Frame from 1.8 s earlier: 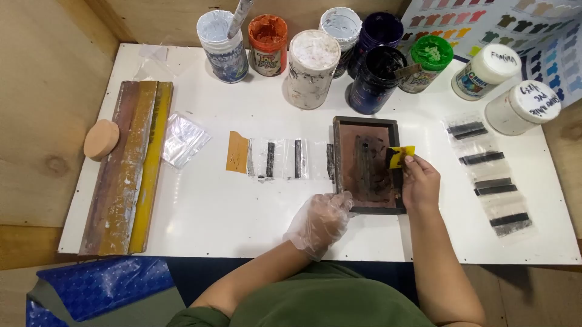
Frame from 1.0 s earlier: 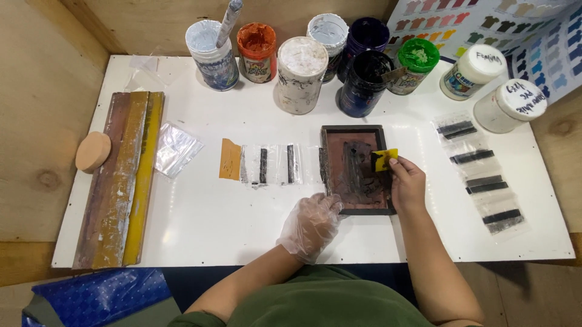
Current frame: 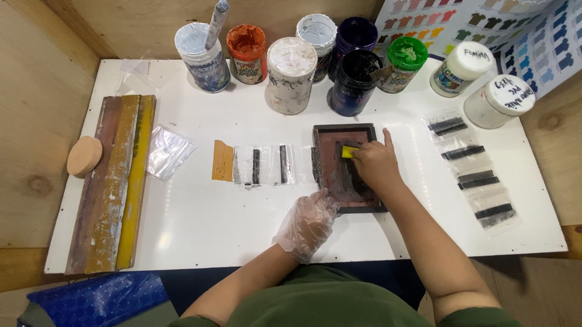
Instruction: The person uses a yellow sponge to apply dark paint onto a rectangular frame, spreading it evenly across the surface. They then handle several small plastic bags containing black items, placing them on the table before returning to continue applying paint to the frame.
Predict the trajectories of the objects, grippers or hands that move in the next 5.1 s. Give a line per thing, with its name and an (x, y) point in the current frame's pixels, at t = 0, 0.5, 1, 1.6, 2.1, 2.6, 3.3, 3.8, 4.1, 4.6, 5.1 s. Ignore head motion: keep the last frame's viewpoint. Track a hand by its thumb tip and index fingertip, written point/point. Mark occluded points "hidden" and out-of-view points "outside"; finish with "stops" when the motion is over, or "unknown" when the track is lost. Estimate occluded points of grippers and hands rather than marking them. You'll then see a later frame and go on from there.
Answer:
small yellow sponge squeegee: (350, 152) (350, 174) (353, 186) (352, 169) (356, 180) (356, 183) (360, 181) (360, 160) (350, 142) (353, 169) (353, 176)
right hand: (355, 158)/(355, 154) (356, 181)/(354, 179) (361, 189)/(360, 189) (358, 174)/(356, 171) (365, 185)/(361, 183) (366, 181)/(365, 182) (373, 183)/(368, 181) (370, 164)/(370, 159) (355, 147)/(357, 143) (361, 173)/(365, 170) (364, 179)/(362, 179)

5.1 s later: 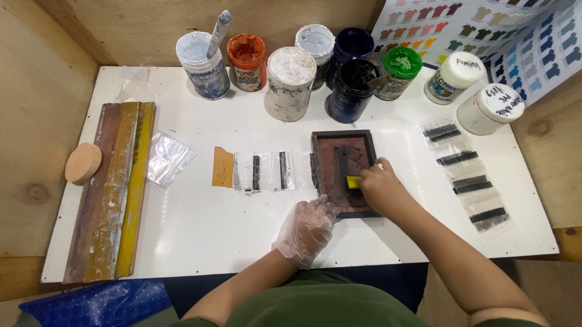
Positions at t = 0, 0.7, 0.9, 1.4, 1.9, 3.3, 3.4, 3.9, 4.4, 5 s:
small yellow sponge squeegee: (354, 183) (359, 184) (376, 160) (361, 210) (359, 211) (365, 212) stops
black rectangular screen-printing frame: (347, 174) (348, 173) (349, 173) (349, 174) (348, 176) (351, 175) (350, 175) (353, 174) (357, 172) (407, 163)
left hand: (333, 218)/(334, 214) (331, 218)/(332, 214) (330, 219)/(330, 216) (329, 220)/(322, 199) (332, 214)/(325, 201) (301, 208)/(299, 198) (299, 210)/(297, 199) (311, 213)/(314, 203) (303, 204)/(312, 197) (276, 198)/(280, 196)
right hand: (365, 185)/(363, 185) (371, 184)/(370, 184) (383, 167)/(388, 161) (370, 214)/(369, 209) (365, 219)/(367, 211) (378, 188)/(385, 183) (378, 188)/(385, 183) (382, 188)/(387, 183) (386, 185)/(389, 180) (437, 182)/(443, 180)

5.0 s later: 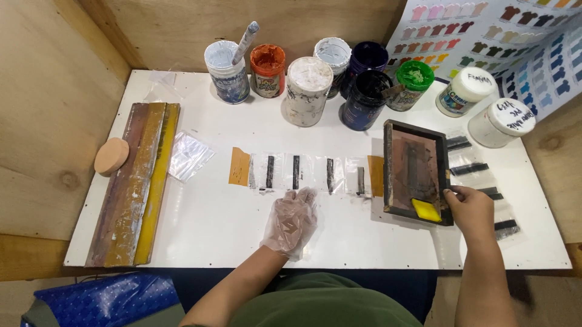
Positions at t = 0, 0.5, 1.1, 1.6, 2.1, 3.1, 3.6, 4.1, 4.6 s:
small yellow sponge squeegee: (426, 210) (426, 210) (426, 210) (426, 210) (426, 210) (361, 191) (358, 158) (358, 169) (359, 164)
black rectangular screen-printing frame: (417, 172) (408, 178) (364, 180) stops
left hand: (289, 198)/(293, 196) (293, 257)/(290, 197) (339, 226)/(336, 206) (337, 226)/(337, 211) (337, 229)/(341, 219) (341, 217)/(353, 219) (342, 234)/(351, 225) (345, 234)/(355, 220) (343, 232)/(351, 225)
right hand: (447, 191)/(453, 190) (437, 197)/(441, 193) (394, 191)/(400, 187) (390, 192)/(397, 188) (378, 219)/(383, 201) (370, 195)/(368, 192) (366, 162)/(364, 158) (366, 171)/(366, 174) (366, 167)/(366, 170)

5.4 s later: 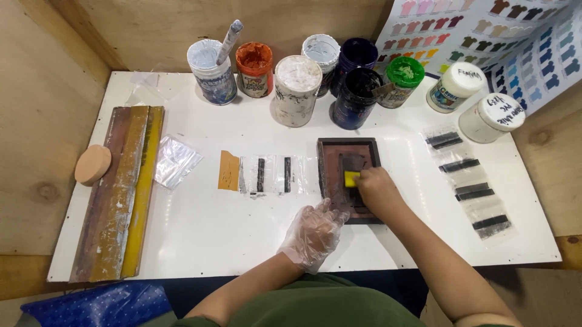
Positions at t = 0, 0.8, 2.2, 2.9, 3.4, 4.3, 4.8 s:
small yellow sponge squeegee: (352, 179) (371, 178) (368, 185) (366, 180) (366, 194) (375, 187) (378, 185)
left hand: (338, 226)/(353, 205) (335, 228)/(345, 214) (332, 231)/(342, 226) (332, 228)/(343, 224) (332, 234)/(341, 229) stops
right hand: (359, 180)/(362, 186) (374, 182)/(379, 178) (371, 189)/(378, 186) (369, 183)/(375, 180) (369, 197)/(376, 195) (378, 191)/(384, 190) (382, 189)/(387, 187)

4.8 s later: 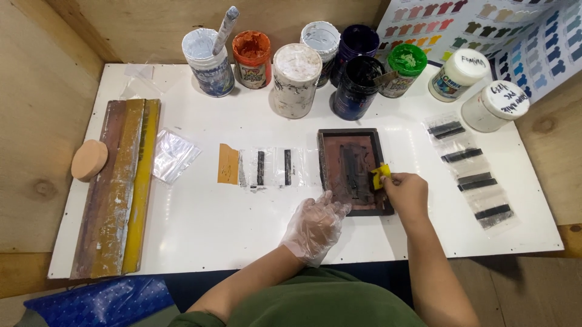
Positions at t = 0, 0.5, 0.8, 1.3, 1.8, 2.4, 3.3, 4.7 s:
small yellow sponge squeegee: (380, 175) (381, 174) (376, 180) (375, 174) (362, 186) (371, 190) (366, 177) (366, 202)
left hand: (331, 226)/(342, 219) (331, 223)/(343, 217) (338, 223)/(347, 214) (333, 222)/(341, 219) (333, 225)/(343, 222) (336, 227)/(344, 211) (330, 217)/(328, 199) (328, 216)/(335, 204)
right hand: (384, 180)/(389, 178) (384, 177)/(391, 173) (378, 186)/(384, 183) (379, 179)/(383, 177) (370, 190)/(372, 184) (384, 195)/(382, 191) (376, 184)/(377, 180) (382, 188)/(389, 183)

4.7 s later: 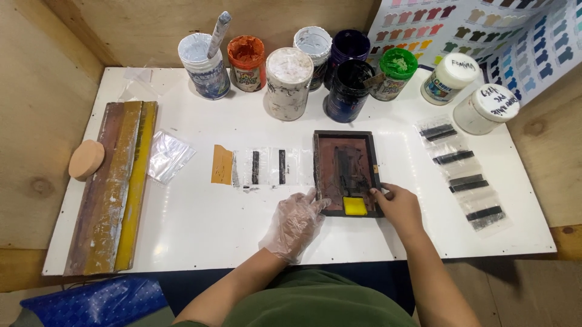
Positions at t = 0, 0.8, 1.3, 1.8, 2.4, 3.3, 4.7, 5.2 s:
black rectangular screen-printing frame: (347, 174) (350, 171) (393, 156) (399, 158) (314, 165) (202, 169) (173, 191) (158, 196)
left hand: (322, 219)/(329, 208) (320, 209)/(325, 200) (297, 200)/(302, 196) (311, 213)/(311, 196) (288, 210)/(282, 188) (176, 227)/(169, 209) (151, 235)/(139, 242) (101, 238)/(94, 226)
right hand: (375, 191)/(382, 187) (376, 188)/(383, 184) (418, 182)/(422, 178) (428, 182)/(434, 176) (348, 180)/(352, 176) (239, 190)/(243, 188) (190, 216)/(201, 204) (228, 209)/(229, 199)

